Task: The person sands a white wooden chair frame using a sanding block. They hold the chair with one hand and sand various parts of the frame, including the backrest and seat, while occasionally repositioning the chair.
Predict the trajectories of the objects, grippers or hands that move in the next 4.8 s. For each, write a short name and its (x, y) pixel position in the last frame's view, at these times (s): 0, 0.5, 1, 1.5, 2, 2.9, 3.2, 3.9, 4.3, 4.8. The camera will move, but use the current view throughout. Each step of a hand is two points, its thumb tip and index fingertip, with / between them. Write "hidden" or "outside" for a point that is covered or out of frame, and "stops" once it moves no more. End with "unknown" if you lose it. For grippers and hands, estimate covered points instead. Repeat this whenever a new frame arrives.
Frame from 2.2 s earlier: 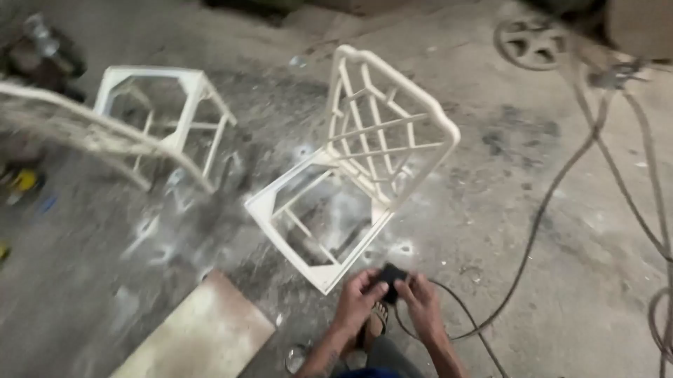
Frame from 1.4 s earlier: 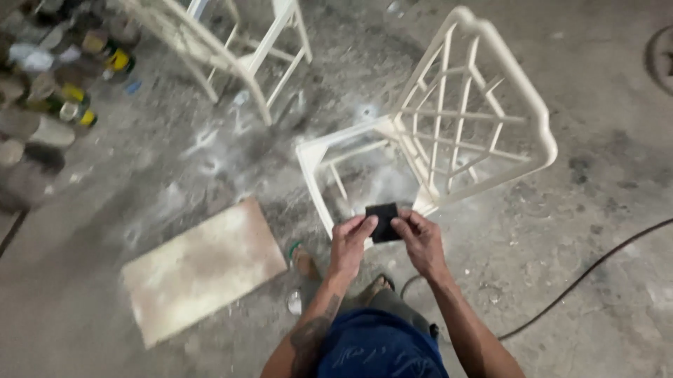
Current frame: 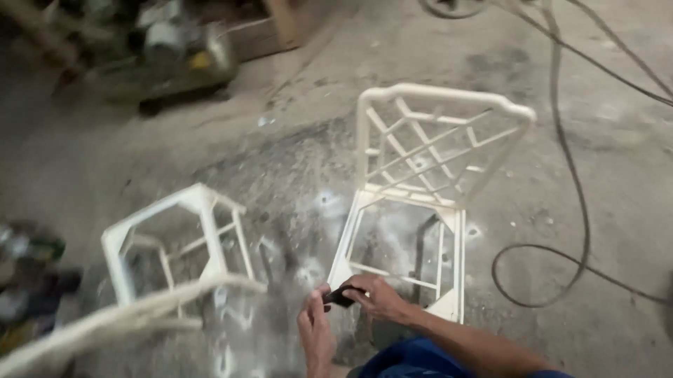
black sanding block: (338, 297) (386, 233) (356, 205) (334, 222) (331, 214) (384, 139) (408, 144) (455, 114) (441, 88) (461, 93)
white lattice-back chair frame: (410, 202) (410, 202) (410, 202) (410, 202) (410, 202) (413, 212) (417, 215) (412, 208) (414, 203) (409, 203)
left hand: (313, 295)/(329, 287) (377, 222)/(379, 226) (356, 198)/(361, 198) (340, 213)/(334, 214) (343, 200)/(328, 198) (413, 110)/(432, 89) (464, 114)/(462, 113) (446, 96)/(446, 103) (456, 68)/(460, 94) (457, 67)/(458, 99)
right hand: (345, 292)/(343, 291) (389, 219)/(396, 234) (343, 211)/(358, 197) (341, 223)/(339, 226) (343, 216)/(343, 217) (378, 136)/(392, 139) (401, 143)/(413, 146) (446, 112)/(464, 116) (425, 87)/(447, 92) (447, 87)/(469, 97)

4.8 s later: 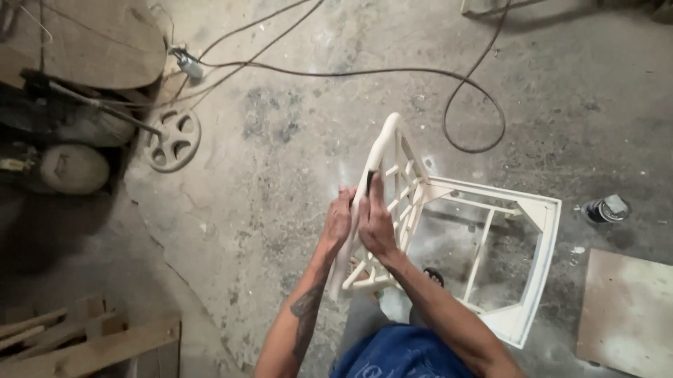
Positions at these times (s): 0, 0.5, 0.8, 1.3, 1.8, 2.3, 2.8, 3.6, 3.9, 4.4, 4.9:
black sanding block: (370, 183) (358, 205) (359, 205) (374, 164) (357, 203) (369, 169) (361, 242) (385, 136) (391, 119) (438, 249) (499, 337)
left hand: (341, 184)/(369, 185) (341, 183)/(371, 185) (342, 183)/(372, 188) (340, 181)/(371, 187) (338, 182)/(371, 189) (336, 181)/(367, 183) (353, 184)/(368, 176) (350, 247)/(347, 229) (352, 247)/(347, 226) (359, 190)/(353, 183) (354, 194)/(351, 175)
right hand: (361, 197)/(373, 174) (353, 220)/(364, 193) (353, 222)/(362, 195) (367, 180)/(379, 156) (353, 222)/(362, 195) (361, 186)/(373, 160) (365, 260)/(368, 232) (376, 147)/(388, 128) (386, 137)/(392, 121) (435, 247)/(434, 243) (510, 340)/(498, 343)

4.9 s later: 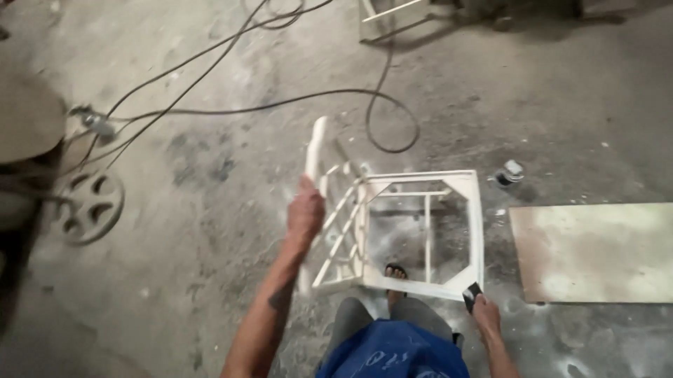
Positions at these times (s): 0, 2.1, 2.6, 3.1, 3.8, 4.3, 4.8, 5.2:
black sanding block: (472, 297) (563, 373) outside (558, 376) (555, 373) (544, 361) (434, 270) (355, 209)
white lattice-back chair frame: (365, 229) (402, 237) (399, 240) (401, 241) (392, 241) (386, 241) (381, 237) (374, 235)
left hand: (312, 196)/(305, 181) (304, 219)/(288, 233) (299, 216)/(301, 223) (302, 225)/(309, 221) unknown
right hand: (481, 296)/(473, 303) (569, 374)/outside outside (569, 377)/(567, 377) outside/(562, 377) (546, 356)/(549, 357) (436, 270)/(433, 257) (353, 193)/(355, 198)

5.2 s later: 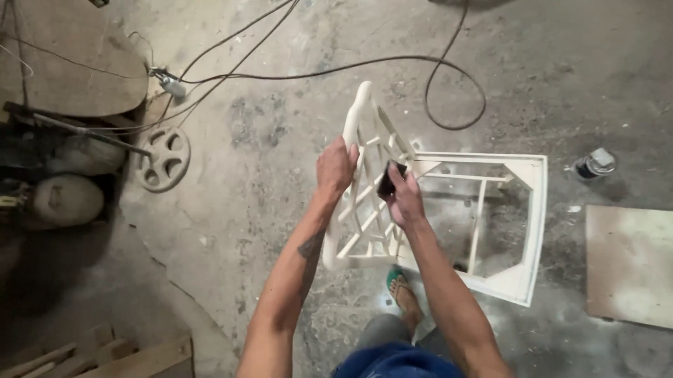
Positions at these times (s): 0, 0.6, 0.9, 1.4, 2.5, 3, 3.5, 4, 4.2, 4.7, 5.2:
black sanding block: (390, 181) (366, 139) (363, 138) (361, 139) (367, 150) (361, 164) (362, 169) (361, 178) (358, 190) (359, 186) (362, 200)
white lattice-back chair frame: (408, 210) (422, 191) (424, 188) (424, 189) (423, 188) (418, 192) (424, 198) (424, 199) (420, 206) stops
right hand: (389, 163)/(391, 169) (366, 123)/(368, 126) (362, 121)/(364, 126) (357, 119)/(361, 129) (356, 127)/(361, 136) (354, 146)/(358, 157) (355, 154)/(361, 165) (353, 163)/(357, 172) (351, 169)/(354, 178) (350, 170)/(358, 181) (354, 186)/(357, 192)

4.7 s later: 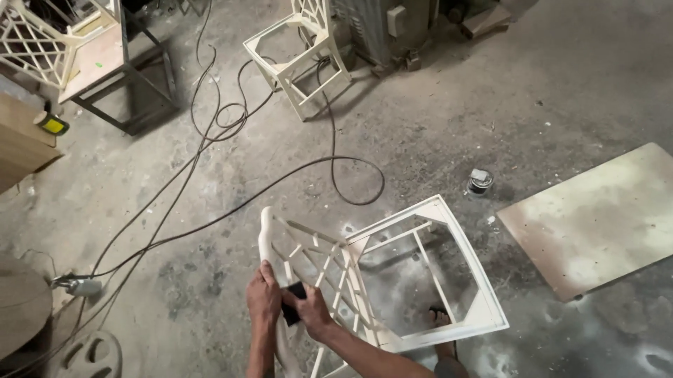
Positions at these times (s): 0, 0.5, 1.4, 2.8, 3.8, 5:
black sanding block: (292, 303) (303, 315) (352, 343) (345, 84) outside outside
white lattice-back chair frame: (360, 296) (358, 297) (355, 297) (355, 321) (351, 312) (349, 311)
left hand: (262, 264)/(271, 273) (272, 266)/(271, 269) (288, 328)/(281, 335) (286, 304)/(274, 295) (286, 298)/(274, 296) (295, 352)/(278, 339)
right hand: (277, 293)/(289, 300) (289, 306)/(295, 310) (346, 336)/(359, 327) (378, 91)/(363, 72) outside outside

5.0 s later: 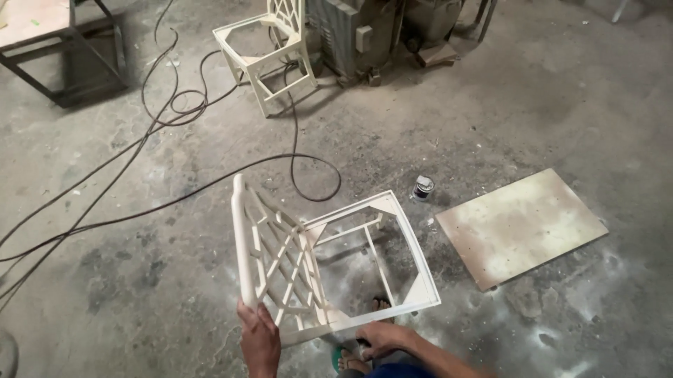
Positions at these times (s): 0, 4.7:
black sanding block: (364, 342) (396, 193)
white lattice-back chair frame: (313, 273) (322, 254)
left hand: (261, 307)/(243, 298) (238, 225)/(229, 221)
right hand: (366, 357)/(363, 346) (398, 191)/(395, 190)

